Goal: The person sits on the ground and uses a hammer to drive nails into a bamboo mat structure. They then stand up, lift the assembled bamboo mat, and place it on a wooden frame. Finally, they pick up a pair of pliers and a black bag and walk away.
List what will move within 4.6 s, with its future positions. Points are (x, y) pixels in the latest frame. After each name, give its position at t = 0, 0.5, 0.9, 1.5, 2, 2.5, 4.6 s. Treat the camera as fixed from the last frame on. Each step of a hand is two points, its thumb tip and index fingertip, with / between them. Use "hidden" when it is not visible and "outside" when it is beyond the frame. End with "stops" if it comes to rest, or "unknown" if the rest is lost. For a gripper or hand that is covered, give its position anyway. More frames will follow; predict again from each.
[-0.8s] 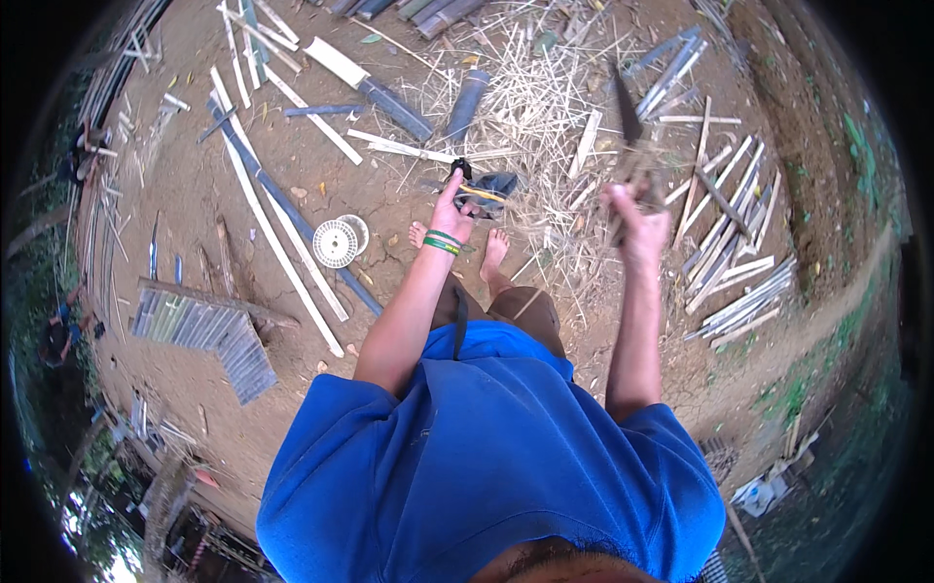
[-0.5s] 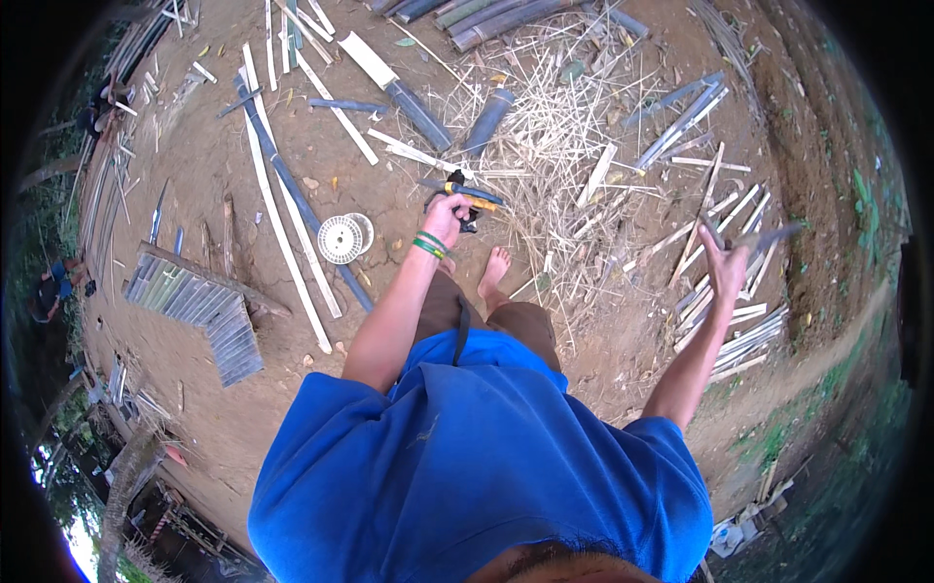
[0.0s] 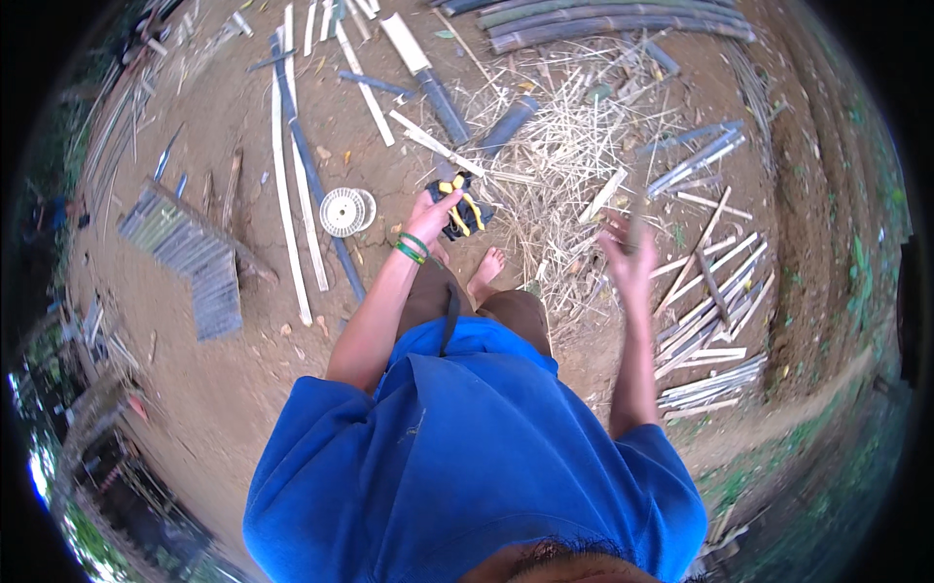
hand saw with wooden handle: (636, 219) (442, 167) (368, 167) (313, 322) (333, 347) (318, 350) (147, 439)
yellow-handled pliers: (463, 210) (433, 227) (365, 199) (330, 327) (340, 336) (334, 354) hidden
black bag: (458, 207) (411, 252) (322, 281) (356, 416) (459, 432) (467, 427) (167, 542)
dark hammer: hidden (348, 341) (348, 341) (348, 341) (351, 335) (343, 352) (153, 440)
left hand: (459, 191)/(461, 192) (428, 224)/(431, 210) (328, 279)/(322, 267) (361, 419)/(364, 420) (461, 446)/(464, 448) (472, 448)/(477, 447) (165, 550)/(167, 552)
right hand: (600, 233)/(626, 206) (430, 228)/(447, 204) (362, 206)/(365, 164) (330, 329)/(323, 321) (354, 343)/(352, 343) (346, 354)/(333, 348) (154, 445)/(151, 439)

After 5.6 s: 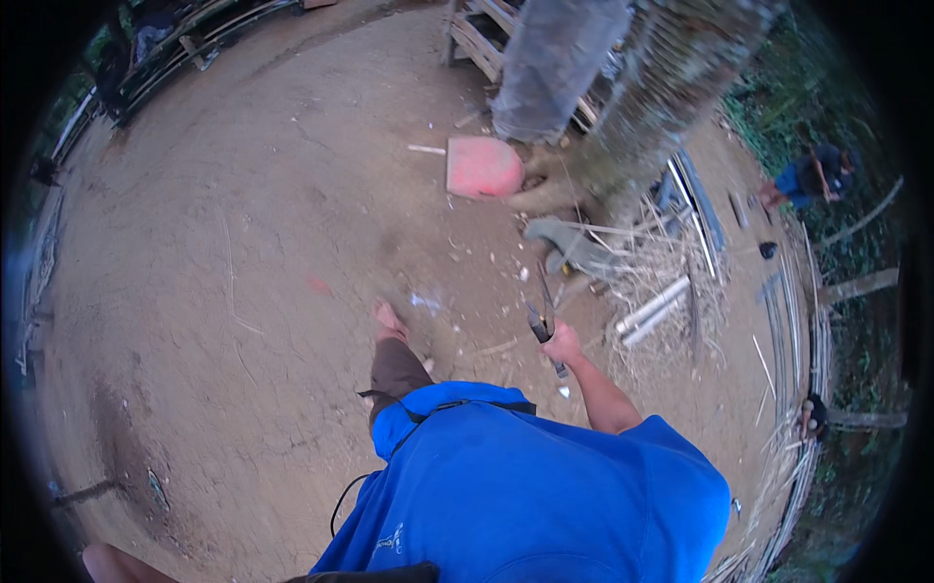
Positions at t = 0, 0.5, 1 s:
hand saw with wooden handle: (547, 299) (468, 148) (400, 23)
dark hammer: (546, 338) (458, 170) (398, 35)
left hand: (324, 450)/(300, 452) (179, 97)/(150, 107) unknown
right hand: (540, 349)/(550, 328) (451, 176)/(466, 166) (394, 38)/(403, 33)

